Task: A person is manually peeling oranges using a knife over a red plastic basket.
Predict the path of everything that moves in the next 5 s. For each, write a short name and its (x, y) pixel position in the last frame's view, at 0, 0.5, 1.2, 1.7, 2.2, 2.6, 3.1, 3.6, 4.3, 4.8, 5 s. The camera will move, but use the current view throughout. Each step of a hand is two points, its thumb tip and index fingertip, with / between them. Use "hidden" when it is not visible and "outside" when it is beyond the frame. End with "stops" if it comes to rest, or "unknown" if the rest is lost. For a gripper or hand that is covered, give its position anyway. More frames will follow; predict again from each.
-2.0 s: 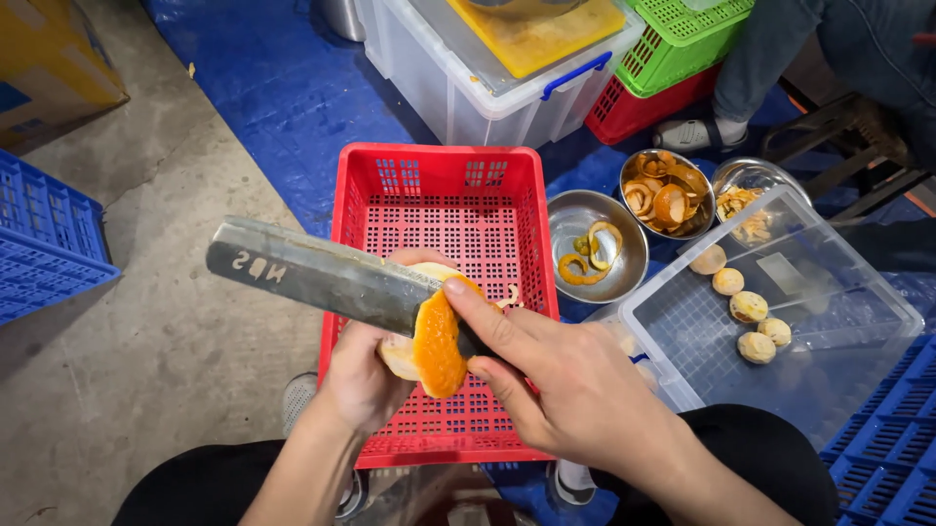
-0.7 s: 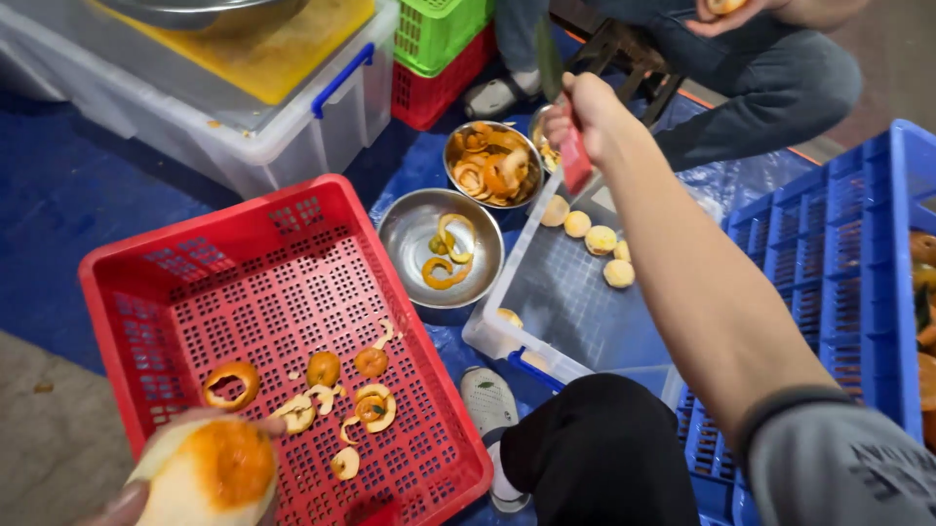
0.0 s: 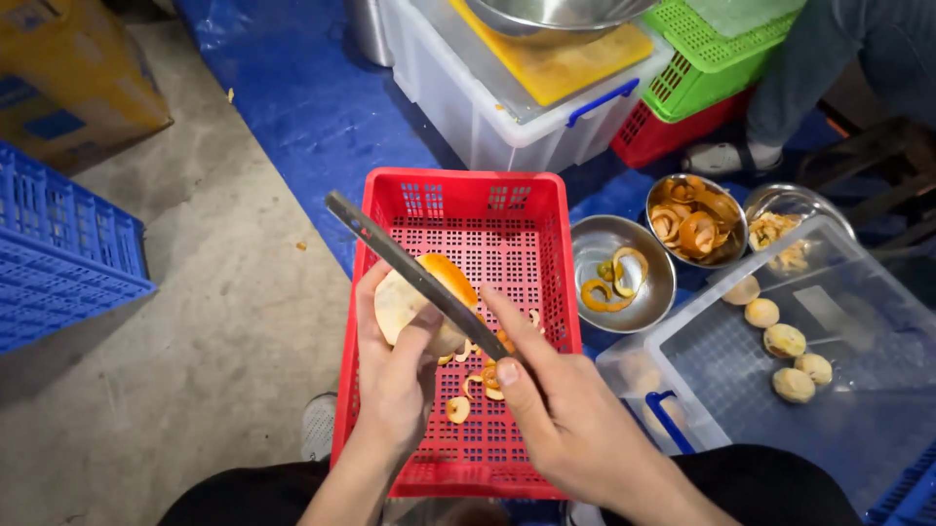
long knife with red handle: (461, 317) (427, 337) (415, 338) (396, 355) (495, 309) (522, 322) (531, 302) (470, 345) (464, 343) (441, 342) (435, 344)
partly peeled orange: (423, 304) (407, 315) (435, 345) (437, 364) (435, 377) (401, 342) (424, 314) (414, 331) (416, 338) (419, 355) (420, 357)
slice of orange peel: hidden hidden (462, 328) (463, 362) (500, 343) (519, 323) hidden hidden hidden hidden hidden
left hand: (436, 309)/(407, 265) (401, 320)/(402, 292) (404, 314)/(440, 297) (389, 311)/(466, 342) (410, 342)/(476, 364) (356, 329)/(447, 299) (428, 320)/(405, 264) (464, 363)/(386, 290) (444, 379)/(392, 297) (413, 391)/(448, 361) (399, 396)/(447, 335)
right hand: (505, 364)/(485, 284) (475, 391)/(469, 301) (479, 398)/(484, 300) (481, 414)/(486, 319) (531, 362)/(491, 305) (542, 324)/(517, 304) (547, 344)/(531, 287) (509, 402)/(503, 313) (500, 402)/(499, 308) (504, 410)/(502, 309) (502, 415)/(501, 311)

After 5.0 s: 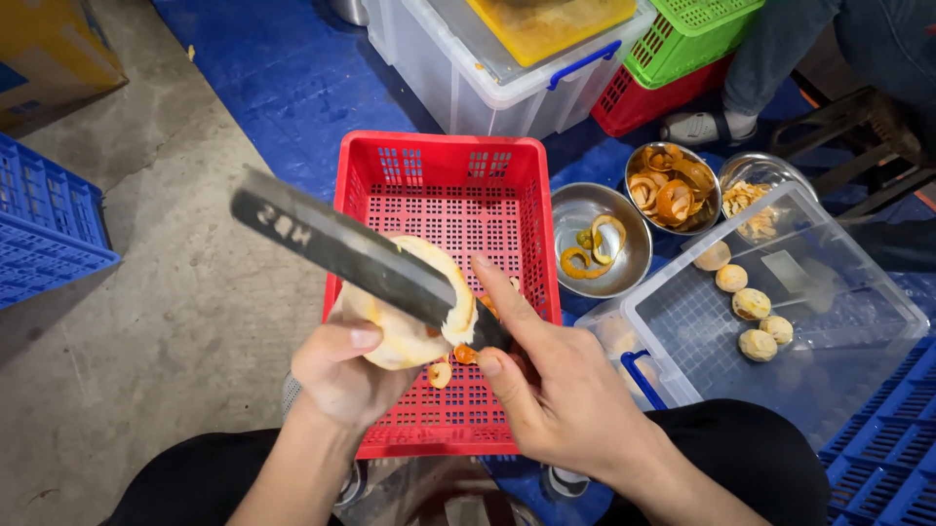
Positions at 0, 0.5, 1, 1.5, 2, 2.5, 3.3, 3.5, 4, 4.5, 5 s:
long knife with red handle: (417, 289) (424, 294) (483, 261) (490, 275) (551, 236) (536, 245) (449, 295) (457, 287) (444, 292) (445, 282) (431, 291)
partly peeled orange: (401, 302) (413, 343) (379, 278) (383, 250) (450, 277) (440, 286) (416, 264) (427, 276) (412, 270) (433, 285) (405, 281)
left hand: (381, 340)/(429, 282) (359, 335)/(445, 288) (335, 263)/(414, 243) (342, 234)/(379, 224) (457, 302)/(468, 266) (441, 303)/(450, 247) (437, 295)/(407, 233) (452, 308)/(421, 239) (436, 309)/(415, 229) (460, 339)/(425, 236) (439, 349)/(412, 237)
right hand: (485, 357)/(484, 257) (498, 357)/(484, 266) (508, 296)/(490, 249) (503, 294)/(478, 317) (486, 301)/(489, 260) (487, 313)/(485, 261) (487, 344)/(495, 251) (487, 337)/(495, 247) (493, 341)/(484, 254) (494, 343)/(494, 250) (494, 352)/(491, 257)

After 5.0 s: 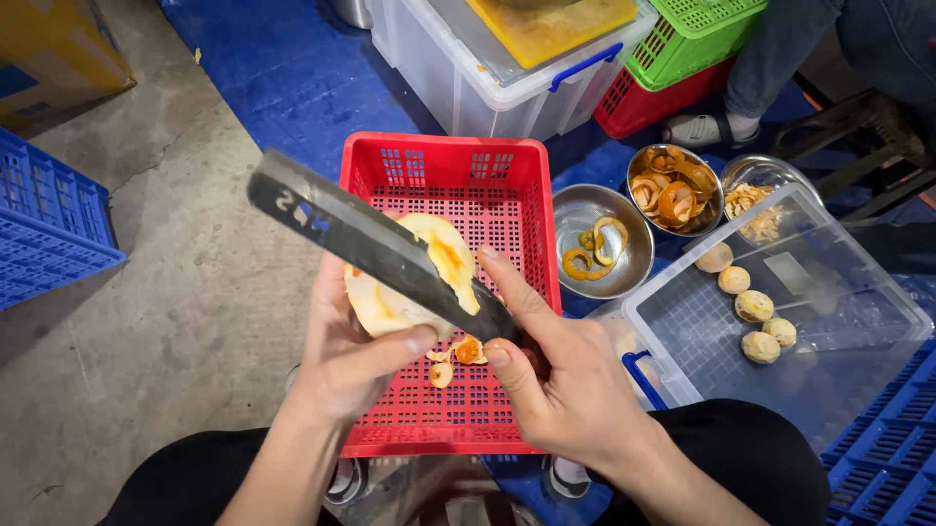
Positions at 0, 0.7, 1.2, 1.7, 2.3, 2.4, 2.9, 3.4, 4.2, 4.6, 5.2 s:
long knife with red handle: (431, 288) (467, 256) (536, 246) (504, 252) (469, 280) (459, 282) (461, 284) (457, 269) (511, 266) (470, 287) (433, 289)
partly peeled orange: (407, 278) (449, 307) (423, 293) (340, 274) (394, 274) (405, 279) (408, 284) (430, 318) (374, 274) (393, 271) (398, 291)
left hand: (439, 344)/(414, 234) (467, 371)/(438, 261) (425, 349)/(415, 233) (288, 300)/(369, 226) (399, 327)/(388, 228) (411, 338)/(393, 233) (428, 358)/(393, 230) (431, 385)/(418, 249) (363, 338)/(390, 216) (442, 329)/(382, 221) (418, 339)/(430, 262)
right hand: (494, 347)/(491, 254) (509, 319)/(501, 238) (559, 259)/(553, 353) (544, 286)/(526, 216) (524, 337)/(509, 235) (506, 340)/(500, 239) (503, 338)/(495, 241) (503, 338)/(493, 246) (529, 271)/(505, 304) (507, 335)/(495, 243) (480, 352)/(497, 250)

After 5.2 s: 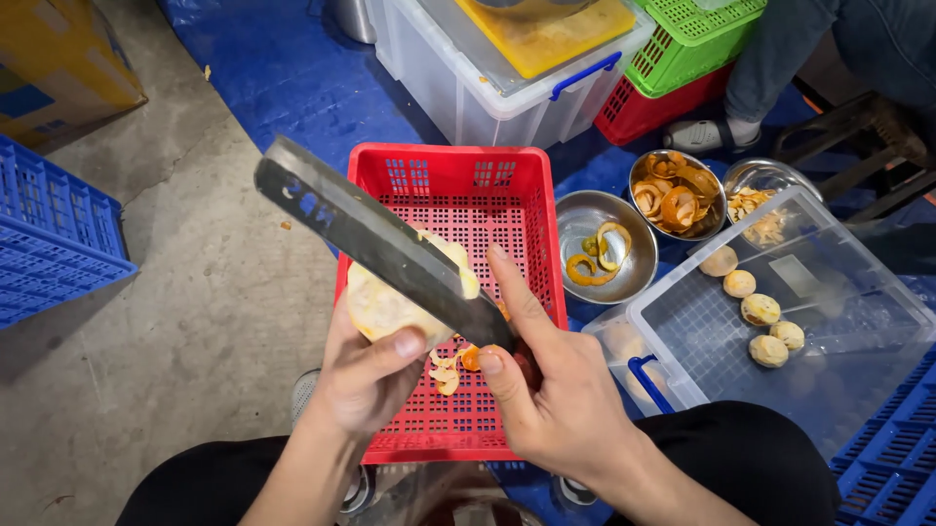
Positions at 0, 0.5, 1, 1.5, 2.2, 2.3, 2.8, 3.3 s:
long knife with red handle: (439, 289) (482, 269) (468, 275) (470, 266) (480, 278) (473, 283) (478, 276) (485, 288)
partly peeled orange: (405, 292) (417, 286) (430, 301) (442, 316) (370, 262) (366, 265) (373, 250) (382, 253)
left hand: (425, 338)/(435, 264) (429, 343)/(429, 239) (465, 364)/(417, 233) (480, 383)/(424, 250) (387, 285)/(370, 222) (371, 264)/(367, 222) (331, 235)/(375, 222) (351, 243)/(387, 221)
right hand: (485, 350)/(501, 251) (528, 332)/(476, 269) (516, 348)/(498, 256) (512, 342)/(495, 261) (506, 298)/(461, 287) (499, 303)/(462, 277) (497, 313)/(485, 247) (504, 303)/(496, 367)

